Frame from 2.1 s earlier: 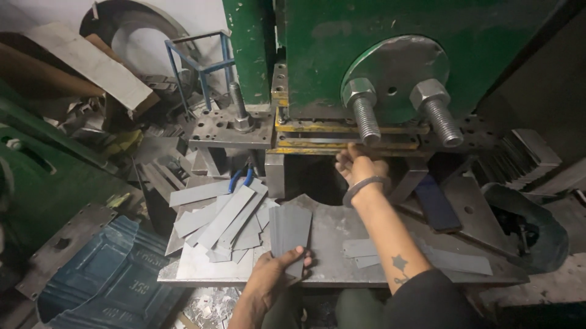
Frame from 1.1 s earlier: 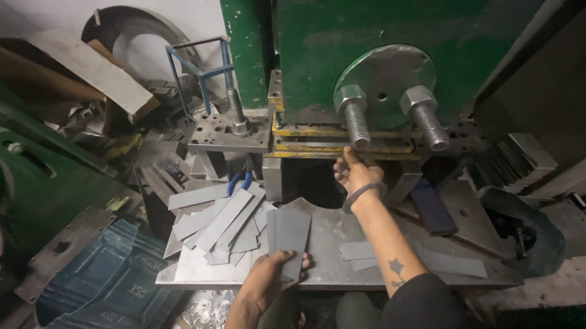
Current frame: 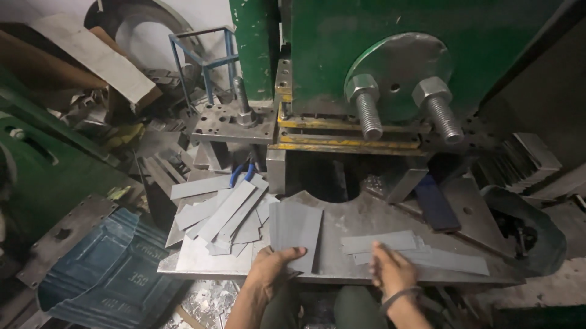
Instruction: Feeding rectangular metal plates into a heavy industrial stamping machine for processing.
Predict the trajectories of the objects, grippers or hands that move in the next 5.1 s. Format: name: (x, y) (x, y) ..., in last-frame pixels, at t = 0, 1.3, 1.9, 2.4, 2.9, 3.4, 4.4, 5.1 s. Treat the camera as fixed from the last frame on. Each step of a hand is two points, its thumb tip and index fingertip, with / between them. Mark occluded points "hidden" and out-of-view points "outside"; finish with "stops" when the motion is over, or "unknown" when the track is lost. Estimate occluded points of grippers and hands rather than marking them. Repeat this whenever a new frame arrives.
grey rectangular metal plate: hidden (344, 137) (365, 197) (379, 240) (378, 241) (378, 241) (378, 241) hidden
grey rectangular metal plate: hidden hidden hidden hidden (338, 200) (341, 136) hidden (380, 238)
left hand: (303, 251)/(295, 252) (299, 246)/(296, 251) (292, 243)/(300, 248) (299, 248)/(291, 252) (296, 244)/(298, 248) (297, 243)/(294, 248) (290, 238)/(299, 248) (299, 245)/(293, 251)
right hand: (374, 247)/(373, 247) (357, 143)/(359, 148) (367, 149)/(363, 147) (382, 244)/(380, 247) (336, 211)/(339, 208) (346, 145)/(348, 145) (352, 145)/(352, 154) (376, 240)/(374, 240)

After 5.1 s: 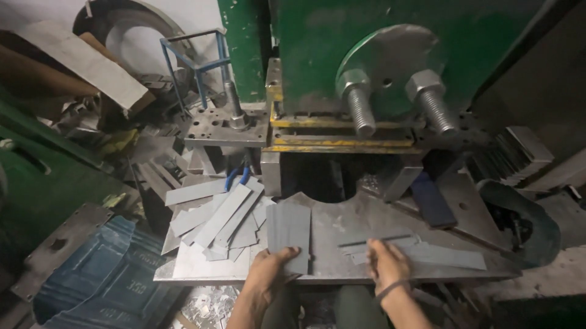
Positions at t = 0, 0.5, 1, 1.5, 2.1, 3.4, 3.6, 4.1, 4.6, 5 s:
grey rectangular metal plate: hidden (320, 217) (334, 138) (335, 140) (335, 140) (373, 239) (368, 242) stops
grey rectangular metal plate: hidden hidden hidden hidden hidden hidden hidden (343, 155) (335, 141) (336, 139)
right hand: (373, 239)/(371, 239) (326, 225)/(327, 221) (344, 147)/(348, 146) (347, 143)/(350, 146) (347, 144)/(349, 149) (367, 244)/(365, 246) (322, 240)/(322, 238) (343, 166)/(348, 164) (349, 144)/(348, 147) (349, 145)/(349, 151)

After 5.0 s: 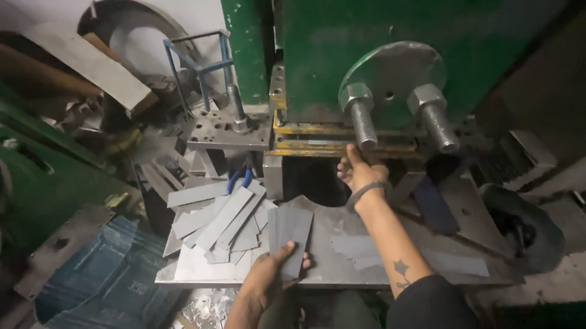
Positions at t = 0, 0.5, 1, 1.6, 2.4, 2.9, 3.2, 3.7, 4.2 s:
grey rectangular metal plate: (339, 143) (352, 175) (367, 209) (377, 239) hidden hidden hidden hidden hidden
grey rectangular metal plate: hidden hidden hidden (310, 238) (339, 178) (337, 145) (338, 144) (344, 154) (351, 164)
right hand: (352, 149)/(352, 155) (352, 152)/(352, 155) (374, 216)/(371, 214) (320, 240)/(318, 235) (348, 187)/(351, 185) (347, 152)/(350, 153) (351, 150)/(354, 152) (349, 150)/(352, 153) (362, 170)/(359, 169)

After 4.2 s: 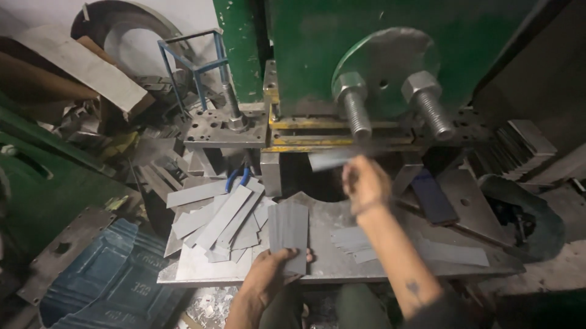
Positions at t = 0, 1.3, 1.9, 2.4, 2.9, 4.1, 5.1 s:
grey rectangular metal plate: (346, 158) (356, 234) (356, 234) (356, 234) hidden hidden hidden
grey rectangular metal plate: hidden (333, 139) (334, 138) (346, 164) (358, 192) (380, 229) hidden
grey rectangular metal plate: hidden hidden hidden hidden hidden (329, 225) (338, 143)
left hand: (291, 253)/(294, 254) (295, 247)/(296, 252) (290, 243)/(296, 250) (291, 250)/(296, 252) (298, 245)/(294, 248) (304, 240)/(293, 242) (304, 238)/(291, 239)
right hand: (358, 164)/(355, 163) (345, 145)/(347, 146) (347, 143)/(349, 149) (348, 145)/(346, 143) (363, 200)/(361, 199) (329, 230)/(333, 228) (341, 141)/(342, 143)

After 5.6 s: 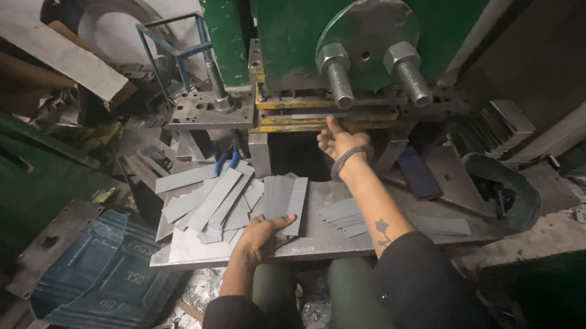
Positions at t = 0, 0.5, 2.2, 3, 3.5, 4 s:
fanned stack of grey metal plates: (282, 204) (281, 202) (281, 203) (296, 197) (290, 202) (290, 200)
grey rectangular metal plate: (296, 206) (294, 205) (297, 207) (310, 201) (308, 205) (333, 120)

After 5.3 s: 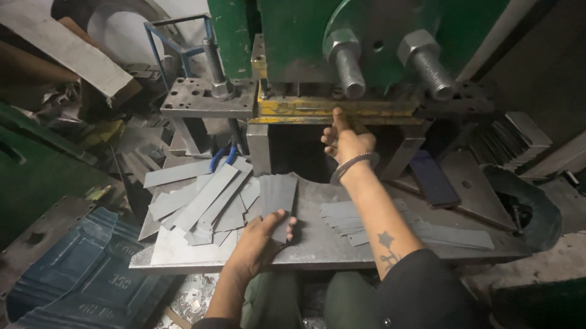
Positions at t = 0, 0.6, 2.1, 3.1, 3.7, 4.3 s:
grey rectangular metal plate: hidden (353, 167) (349, 210) (349, 210) (349, 210) hidden
grey rectangular metal plate: hidden hidden (336, 118) (335, 110) (341, 134) (347, 158)
left hand: (278, 212)/(281, 221) (276, 212)/(284, 213) (291, 216)/(286, 220) (291, 217)/(285, 222) (293, 216)/(286, 220) (296, 223)/(292, 226)
right hand: (338, 110)/(336, 119) (352, 175)/(352, 173) (340, 126)/(342, 127) (341, 113)/(344, 118) (341, 112)/(341, 120) (345, 117)/(347, 115)

